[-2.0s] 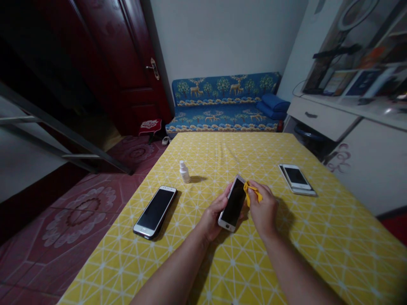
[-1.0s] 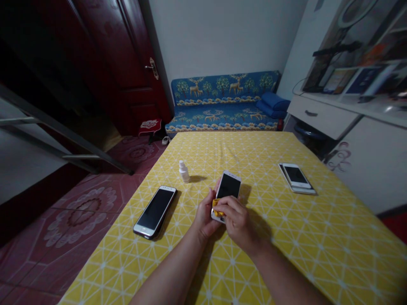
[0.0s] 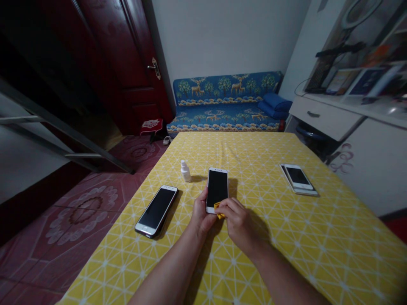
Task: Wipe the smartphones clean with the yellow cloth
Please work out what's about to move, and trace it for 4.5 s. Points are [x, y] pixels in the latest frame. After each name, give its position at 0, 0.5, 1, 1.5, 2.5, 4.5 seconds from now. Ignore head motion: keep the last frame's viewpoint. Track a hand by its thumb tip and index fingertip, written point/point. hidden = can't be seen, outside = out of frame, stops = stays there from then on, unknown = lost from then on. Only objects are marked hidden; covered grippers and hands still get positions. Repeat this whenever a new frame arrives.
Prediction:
large white smartphone: [218, 190] [217, 190] [221, 188] [228, 188] [230, 189] [313, 214]
yellow cloth: [219, 210] [239, 199] [244, 212] stops
left hand: [211, 187]/[216, 186] [209, 189]/[215, 187] [214, 187]/[220, 184] [227, 194]/[225, 181] [229, 196]/[233, 188] [230, 194]/[231, 186]
right hand: [225, 211]/[214, 214] [244, 202]/[233, 198] [242, 192]/[236, 188] [227, 202]/[234, 182] [232, 202]/[238, 181] [310, 223]/[320, 218]

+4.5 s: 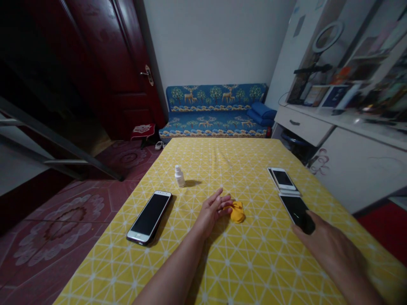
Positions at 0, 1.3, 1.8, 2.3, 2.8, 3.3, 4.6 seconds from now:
yellow cloth: [237, 212] [228, 212] [227, 212] [232, 209] [245, 203] [245, 196] [224, 201]
white smartphone with dark red case: [150, 216] [150, 216] [153, 211] [192, 202] [225, 209] [222, 214] [221, 215]
left hand: [222, 197]/[223, 189] [181, 204]/[180, 189] [160, 217]/[147, 194] [202, 202]/[189, 182] [220, 203]/[221, 194] [208, 195]/[220, 195] [205, 193]/[221, 189]
right hand: [294, 221]/[302, 216] [223, 213]/[222, 198] [224, 215]/[221, 200] [230, 208]/[226, 202] [250, 194]/[248, 198] [248, 194]/[246, 188] [233, 207]/[222, 192]

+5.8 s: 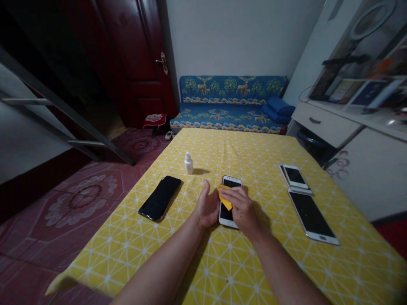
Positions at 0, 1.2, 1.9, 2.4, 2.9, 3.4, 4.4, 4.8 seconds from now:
yellow cloth: [225, 197] [251, 190] [256, 190] [240, 194] [230, 193] [224, 203] [223, 211] [227, 204]
white smartphone with dark red case: [230, 202] [230, 204] [230, 202] [229, 202] [228, 202] [226, 200] [226, 196] [226, 200]
right hand: [233, 200]/[217, 194] [258, 186]/[254, 185] [252, 188]/[257, 185] [243, 198]/[238, 191] [230, 199]/[229, 195] [226, 208]/[224, 212] [223, 211]/[230, 208] [231, 200]/[234, 203]

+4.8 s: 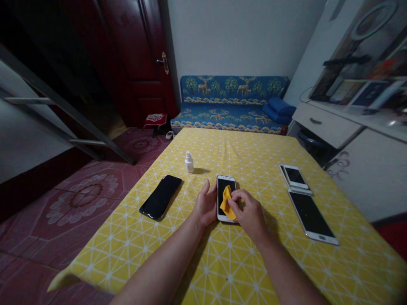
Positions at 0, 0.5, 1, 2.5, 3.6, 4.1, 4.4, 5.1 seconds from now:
yellow cloth: [228, 203] [245, 196] [234, 201] [230, 188] [224, 182] [213, 198] [214, 209] [225, 189]
white smartphone with dark red case: [226, 199] [229, 201] [230, 202] [228, 202] [231, 205] [223, 193] [222, 192] [227, 204]
left hand: [211, 179]/[226, 181] [223, 184]/[230, 182] [233, 196]/[228, 179] [221, 183]/[235, 190] [222, 185]/[233, 186] [203, 177]/[218, 178] [203, 176]/[216, 178] [215, 179]/[232, 183]
right hand: [231, 199]/[234, 202] [244, 190]/[246, 187] [233, 195]/[233, 190] [234, 194]/[225, 190] [230, 191]/[220, 183] [223, 203]/[209, 201] [226, 211]/[212, 213] [236, 196]/[222, 190]

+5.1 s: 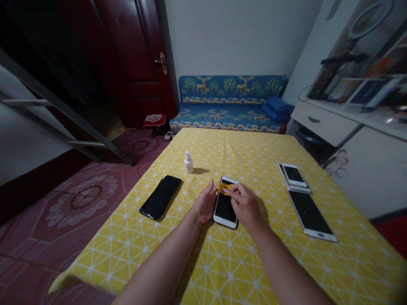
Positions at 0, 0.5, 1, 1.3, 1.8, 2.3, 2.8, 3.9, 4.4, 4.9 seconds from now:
yellow cloth: [224, 188] [231, 184] [217, 201] [216, 207] [228, 192] [238, 180] [221, 191] [224, 199] [227, 188] [241, 180]
white smartphone with dark red case: [226, 203] [229, 210] [221, 194] [217, 191] [224, 200] [227, 203] [225, 202] [215, 189] [220, 196] [225, 206]
left hand: [214, 179]/[231, 182] [219, 182]/[236, 186] [206, 176]/[221, 178] [203, 175]/[215, 177] [215, 180]/[228, 179] [221, 184]/[232, 181] [215, 179]/[230, 179] [209, 181]/[216, 177] [216, 185]/[221, 182] [223, 191]/[229, 186]
right hand: [235, 195]/[221, 189] [240, 193]/[228, 185] [227, 205]/[214, 206] [227, 207]/[215, 212] [239, 198]/[226, 194] [248, 189]/[238, 179] [229, 197]/[218, 194] [235, 200]/[223, 202] [238, 196]/[228, 189] [249, 189]/[241, 180]

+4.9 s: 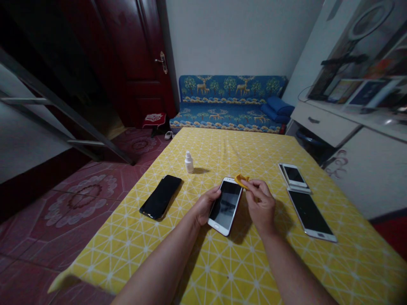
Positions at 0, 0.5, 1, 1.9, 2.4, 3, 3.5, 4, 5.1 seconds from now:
yellow cloth: [242, 180] [241, 183] [241, 183] [242, 181] [240, 178] [225, 195] [230, 189] [223, 199] [229, 199]
white smartphone with dark red case: [226, 206] [228, 215] [232, 223] [228, 212] [227, 208] [214, 188] [213, 184] stops
left hand: [224, 191]/[230, 186] [228, 197]/[234, 200] [231, 204]/[233, 209] [225, 197]/[230, 200] [224, 194]/[228, 196] [208, 183]/[212, 184] [208, 182]/[208, 180] [209, 181]/[207, 181] [211, 181]/[209, 182]

